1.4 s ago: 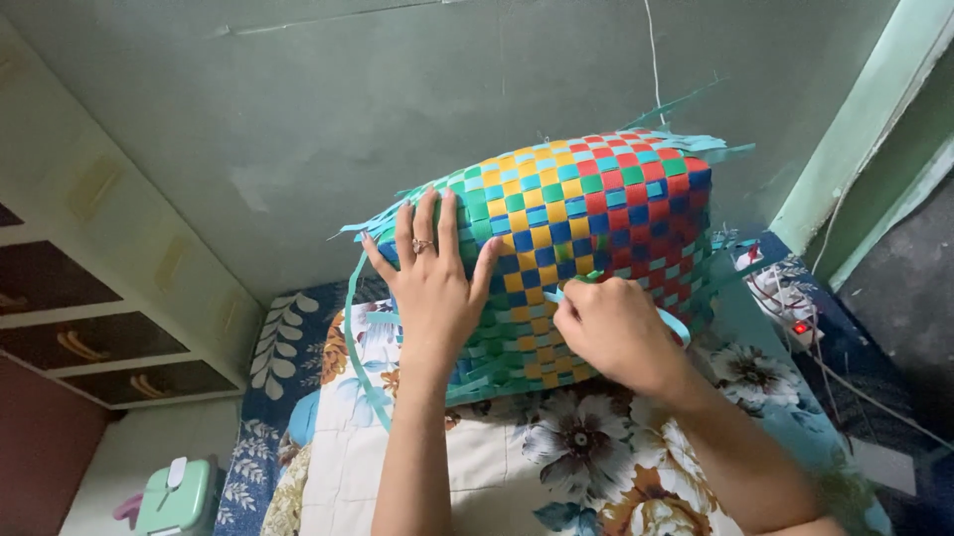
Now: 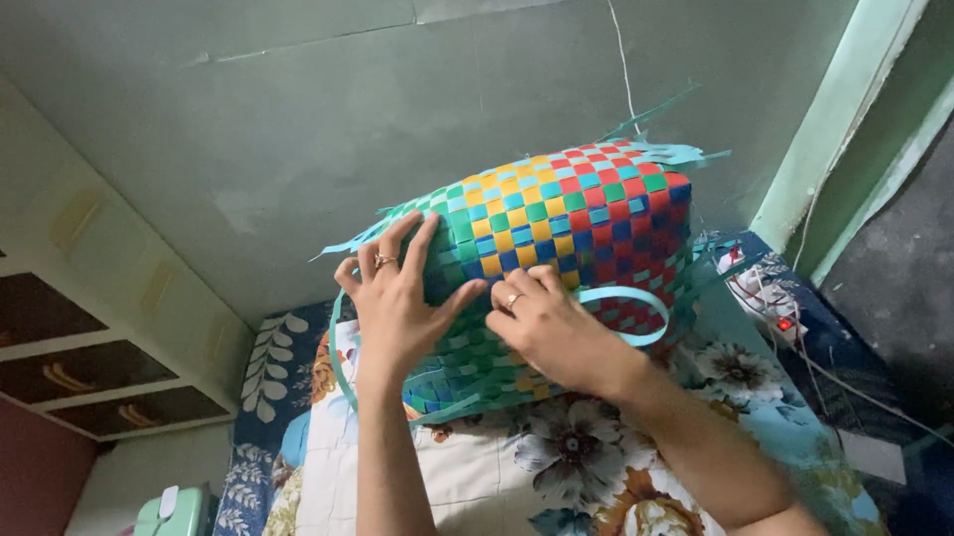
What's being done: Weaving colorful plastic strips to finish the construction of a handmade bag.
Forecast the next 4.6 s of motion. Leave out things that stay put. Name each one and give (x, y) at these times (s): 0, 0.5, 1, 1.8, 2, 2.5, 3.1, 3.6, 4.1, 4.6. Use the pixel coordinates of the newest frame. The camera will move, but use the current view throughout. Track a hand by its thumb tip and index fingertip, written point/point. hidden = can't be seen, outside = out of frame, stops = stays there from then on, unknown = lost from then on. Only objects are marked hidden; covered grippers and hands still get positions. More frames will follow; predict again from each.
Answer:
light blue plastic strip: (641, 296) (555, 359) (457, 431) (458, 479) (448, 496) (495, 447) (578, 310) (540, 319) (512, 328) (523, 318)

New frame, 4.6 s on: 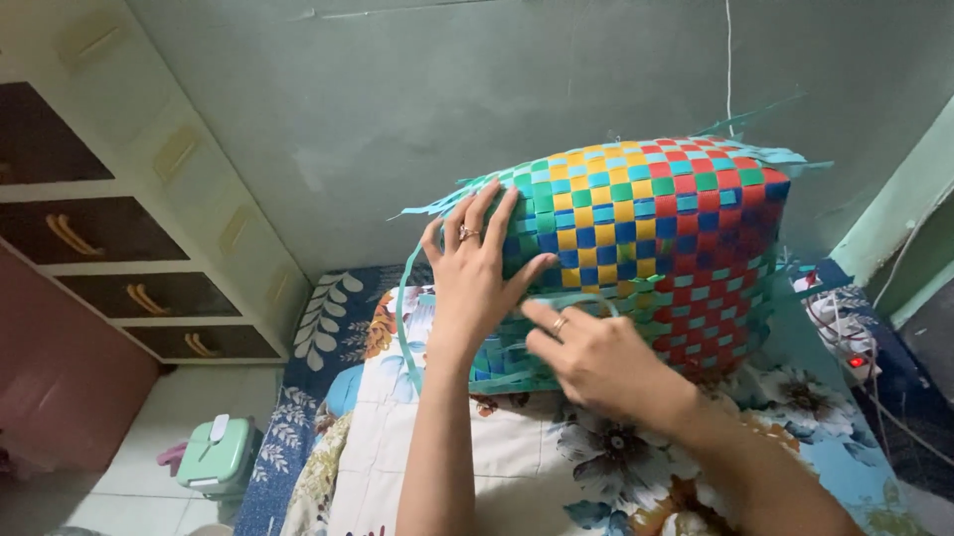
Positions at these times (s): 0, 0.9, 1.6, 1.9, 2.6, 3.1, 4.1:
light blue plastic strip: (593, 299) (599, 313) (687, 340) (671, 336) (687, 325) (688, 318) (565, 297)
left hand: (554, 260)/(514, 191) (554, 259)/(515, 191) (554, 259)/(516, 191) (558, 259)/(515, 191) (551, 241)/(510, 192) (552, 240)/(508, 191) (532, 305)/(500, 303)
right hand: (549, 348)/(543, 348) (579, 305)/(599, 319) (580, 311)/(597, 327) (568, 312)/(575, 329) (581, 310)/(578, 316) (570, 305)/(580, 309) (564, 304)/(579, 301)

